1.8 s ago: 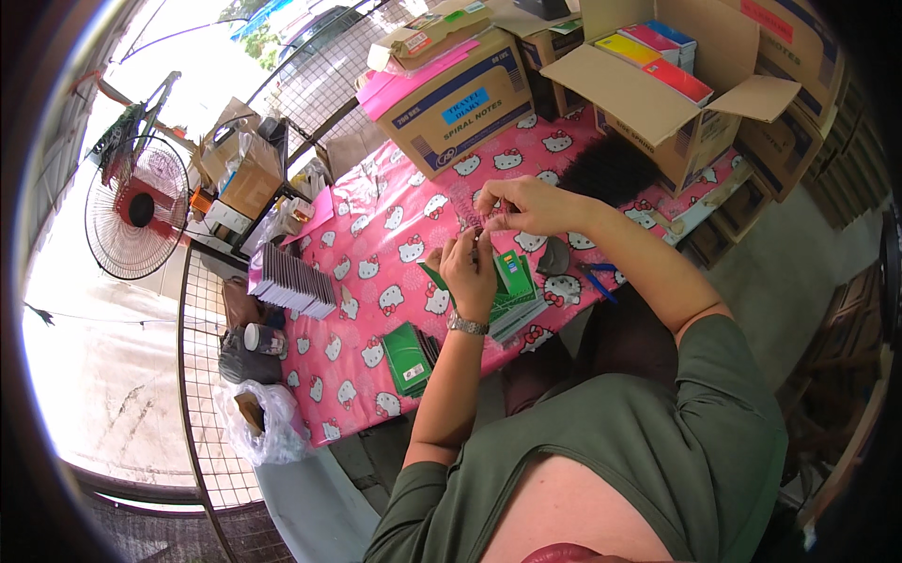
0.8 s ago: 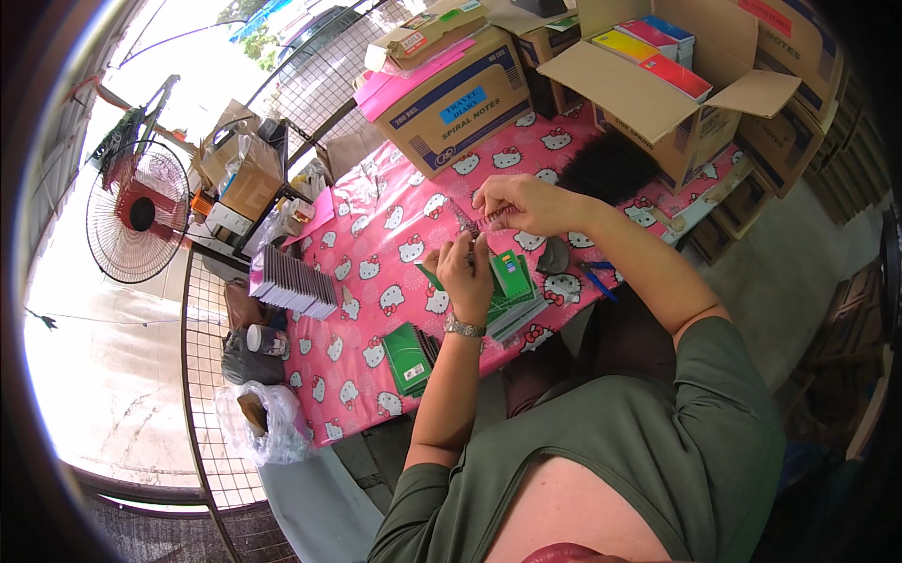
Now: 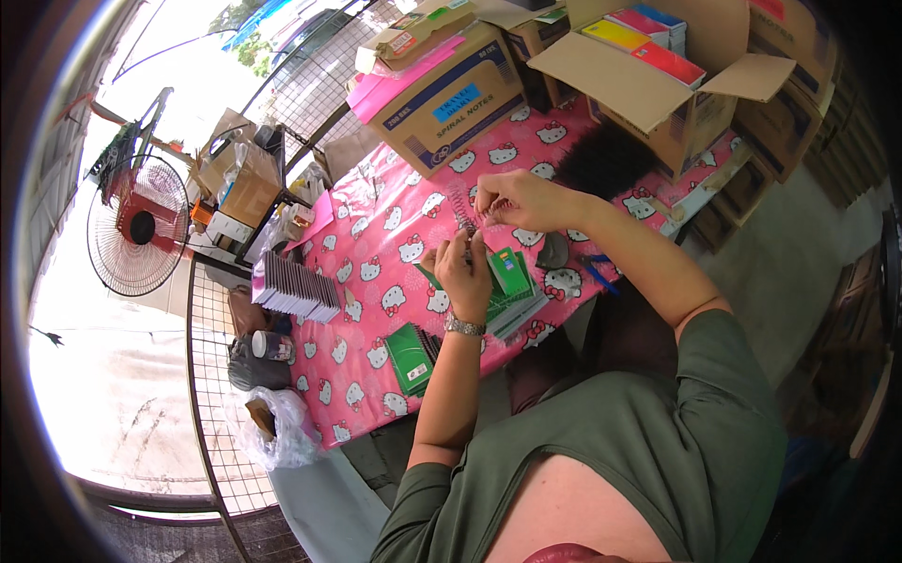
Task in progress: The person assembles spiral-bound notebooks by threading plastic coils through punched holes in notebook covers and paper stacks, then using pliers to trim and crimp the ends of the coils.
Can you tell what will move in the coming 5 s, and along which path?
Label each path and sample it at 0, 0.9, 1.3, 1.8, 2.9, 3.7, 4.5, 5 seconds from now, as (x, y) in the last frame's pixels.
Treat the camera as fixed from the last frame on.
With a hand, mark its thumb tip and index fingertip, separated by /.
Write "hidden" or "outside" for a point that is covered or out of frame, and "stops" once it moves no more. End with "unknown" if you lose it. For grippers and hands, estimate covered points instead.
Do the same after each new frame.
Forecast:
green notebook: (437, 277) (445, 285) (455, 281) (454, 278) (458, 281) (478, 274) (484, 272) (483, 270)
black spiral coil: (493, 211) (503, 189) (510, 217) (518, 247) (543, 255) (524, 263) (501, 266) (485, 257)
dark gray curved rubber pad: (552, 251) (552, 251) (552, 251) hidden hidden (508, 242) (480, 242) (483, 232)
left hand: (480, 234)/(472, 232) (495, 246)/(485, 235) (492, 267)/(485, 252) (489, 269)/(483, 256) (490, 277)/(486, 263) (481, 276)/(468, 261) (463, 273)/(454, 258) (461, 270)/(451, 258)
right hand: (487, 223)/(476, 207) (486, 192)/(486, 179) (570, 241)/(567, 220) (507, 254)/(492, 243) (533, 256)/(527, 232) (510, 241)/(485, 243) (479, 238)/(461, 244) (491, 244)/(488, 231)

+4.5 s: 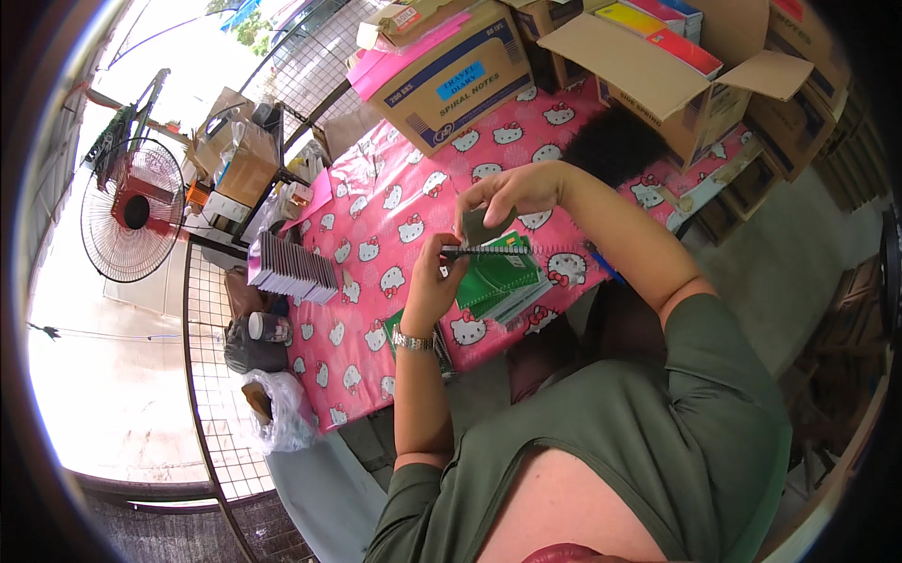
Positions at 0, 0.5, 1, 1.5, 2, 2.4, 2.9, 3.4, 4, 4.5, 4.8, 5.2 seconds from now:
green notebook: (486, 256) (487, 254) (465, 251) (455, 236) (459, 229) (457, 229) (457, 236) (402, 343) stops
black spiral coil: (505, 251) (487, 241) (469, 234) (450, 221) (453, 219) (453, 217) (455, 229) (420, 338) (421, 339) hidden hidden hidden
blue-handled pliers: (600, 259) (600, 259) (598, 258) (534, 235) (455, 276) (447, 281) (483, 296) (583, 270) stops
dark gray curved rubber pad: (483, 225) (485, 214) (544, 214) stops
left hand: (464, 256)/(455, 240) (462, 253)/(451, 241) (450, 255)/(445, 256) (444, 247)/(439, 260) (442, 257)/(433, 250) (442, 262)/(439, 257) (443, 271)/(438, 258) (395, 362)/(387, 362) (509, 296)/(509, 272) (504, 292)/(510, 275) (503, 289)/(507, 272) (500, 288)/(503, 270)
right hand: (483, 221)/(462, 227) (493, 227)/(490, 213) (600, 272)/(600, 241) (538, 248)/(536, 217) (475, 288)/(461, 248) (475, 290)/(462, 251) (480, 294)/(474, 283) (584, 254)/(587, 238) (591, 202)/(586, 185) (554, 219)/(547, 204) (554, 222)/(547, 208) (551, 226)/(544, 214)

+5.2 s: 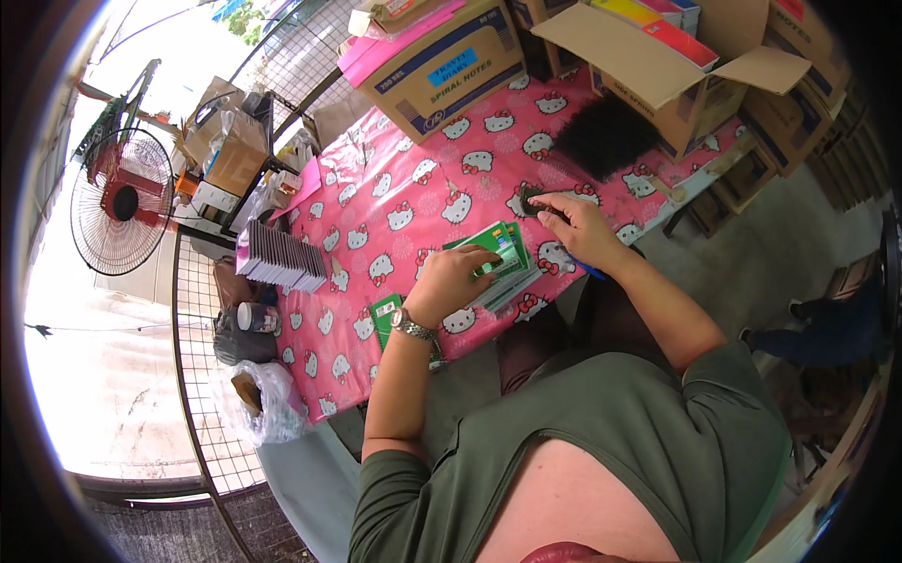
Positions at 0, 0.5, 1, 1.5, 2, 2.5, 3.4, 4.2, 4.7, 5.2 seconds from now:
green notebook: (476, 252) (453, 252) (455, 246) (458, 249) (457, 250) (470, 250) (476, 247) (475, 235) (457, 223) (460, 221)
black spiral coil: (541, 208) (525, 252) (516, 224) (517, 239) (536, 252) (526, 249) (487, 234) (471, 223) (446, 216) (450, 210)
blue-handled pliers: (586, 267) (586, 267) (586, 267) (586, 267) (586, 267) (586, 267) (586, 267) (586, 267) (563, 260) (400, 277)
dark gray curved rubber pad: (531, 201) (531, 201) (531, 201) (531, 201) (527, 202) (511, 212) (465, 219) (512, 187) (530, 210) (530, 210)
left hand: (489, 276)/(493, 258) (478, 249)/(475, 231) (482, 247)/(480, 233) (489, 256)/(486, 238) (486, 258)/(483, 245) (493, 256)/(475, 240) (458, 253)/(448, 242) (447, 247)/(441, 237) (438, 244)/(435, 251) (434, 245)/(428, 243)
right hand: (542, 214)/(535, 203) (508, 261)/(499, 237) (511, 228)/(491, 221) (510, 247)/(495, 223) (519, 213)/(536, 201) (513, 226)/(487, 221) (475, 218)/(458, 224) (505, 210)/(505, 187) (574, 269)/(575, 236) (478, 276)/(467, 236)

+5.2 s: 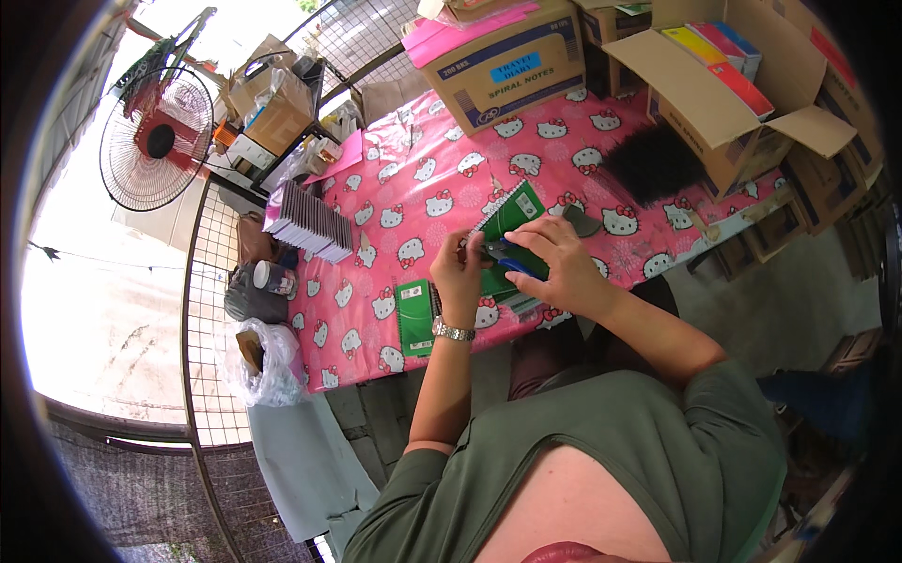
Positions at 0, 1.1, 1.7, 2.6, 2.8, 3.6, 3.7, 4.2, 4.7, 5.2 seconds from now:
green notebook: (509, 218) (424, 310) stops
green notebook: (500, 279) (500, 279) (526, 246) (522, 230) (524, 229) (527, 230) (526, 231) (531, 233) stops
black spiral coil: (498, 205) (435, 314) (435, 314) hidden hidden hidden hidden hidden hidden hidden
black spiral coil: hidden hidden hidden (574, 219) (572, 228) (572, 227) (572, 227) (575, 235) (574, 257) (565, 255)
blue-handled pliers: (507, 259) (598, 267) (634, 275) stops
dark gray curved rubber pad: (581, 221) (581, 221) (581, 221) (581, 221) hidden hidden hidden hidden (561, 222) (544, 231)
left hand: (476, 237)/(469, 233) (401, 280)/(400, 273) (532, 289)/(538, 272) (530, 239)/(527, 231) (532, 239)/(529, 230) (535, 241)/(532, 233) (536, 241)/(532, 233) (543, 245)/(544, 227) (541, 251)/(539, 242) (529, 252)/(516, 232)
right hand: (517, 276)/(514, 234) (596, 271)/(598, 250) (618, 198)/(618, 191) (567, 227)/(558, 221) (567, 234)/(561, 228) (572, 232)/(559, 224) (571, 234)/(558, 226) (570, 232)/(560, 214) (559, 232)/(576, 212) (549, 226)/(528, 220)

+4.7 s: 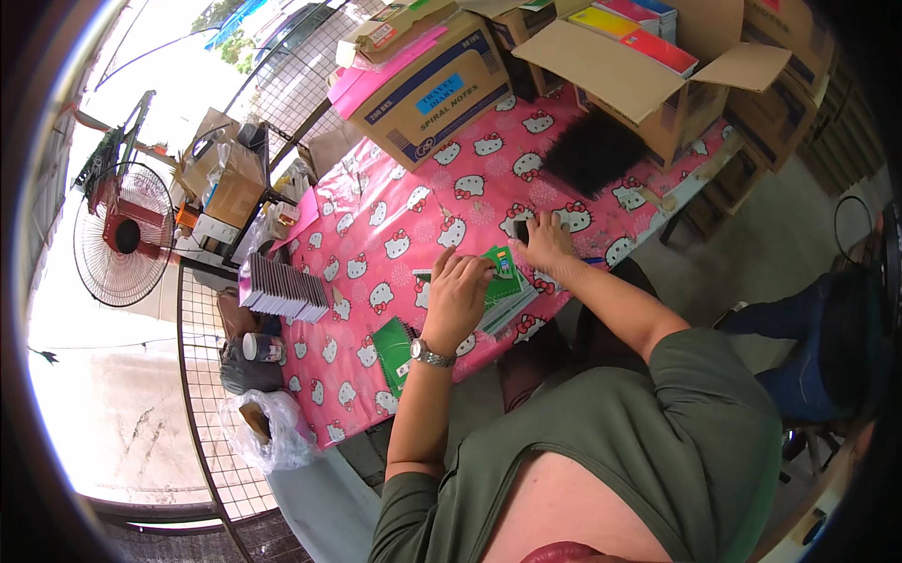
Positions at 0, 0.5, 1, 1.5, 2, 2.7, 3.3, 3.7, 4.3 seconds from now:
green notebook: (455, 273) (462, 268) (470, 269) (476, 266) (487, 262) (483, 238) (480, 235) (472, 243) (396, 349)
black spiral coil: (533, 267) (526, 267) (521, 267) (513, 259) (500, 245) (467, 233) (468, 229) (465, 238) (411, 340)
blue-handled pliers: (592, 262) (592, 262) (592, 262) (592, 262) (592, 262) (592, 262) (469, 282) (490, 303) (573, 283)
dark gray curved rubber pad: (523, 231) (495, 250) (498, 233) (490, 240) (479, 220) (540, 226) stops
left hand: (499, 269)/(495, 261) (489, 272)/(472, 256) (496, 272)/(472, 255) (490, 268)/(466, 255) (463, 265)/(453, 253) (452, 255)/(449, 253) (453, 269)/(447, 253) (454, 277)/(448, 262) (394, 362)/(377, 356)
right hand: (524, 242)/(536, 218) (499, 244)/(480, 242) (496, 247)/(477, 241) (489, 230)/(475, 239) (471, 214)/(455, 229) (531, 244)/(537, 218) (487, 294)/(473, 258) (487, 297)/(480, 283) (565, 214)/(567, 207)

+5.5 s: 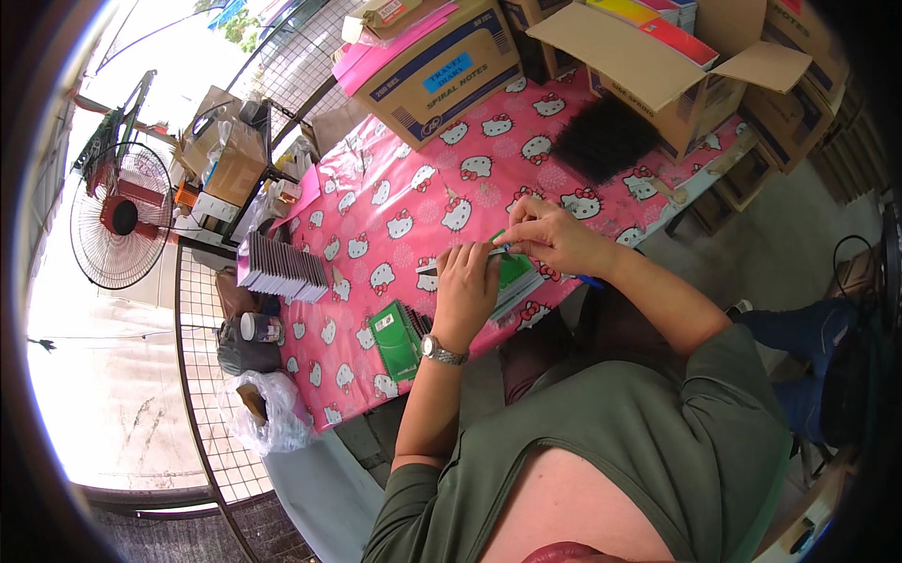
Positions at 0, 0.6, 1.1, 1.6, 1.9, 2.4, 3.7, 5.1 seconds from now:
green notebook: (464, 262) (464, 263) (468, 265) (483, 258) (484, 261) (486, 258) (483, 255) (462, 246)
black spiral coil: (524, 243) (525, 240) (536, 251) (527, 256) (524, 256) (514, 250) (491, 233) (456, 221)
blue-handled pliers: (589, 280) (589, 280) (589, 280) (589, 280) (589, 280) (589, 280) (589, 280) (495, 273)
dark gray curved rubber pad: hidden hidden (524, 214) (506, 232) (513, 230) (500, 230) (535, 225) (535, 225)
left hand: (492, 261)/(490, 246) (497, 259)/(493, 240) (492, 264)/(489, 255) (496, 262)/(478, 247) (499, 263)/(479, 246) (495, 261)/(471, 244) (462, 250)/(455, 247) (443, 250)/(443, 262)
right hand: (514, 251)/(497, 241) (513, 244)/(510, 227) (518, 222)/(538, 205) (511, 236)/(491, 240) (508, 242)/(495, 241) (493, 232)/(482, 235) (561, 232)/(571, 197) (508, 294)/(505, 251)

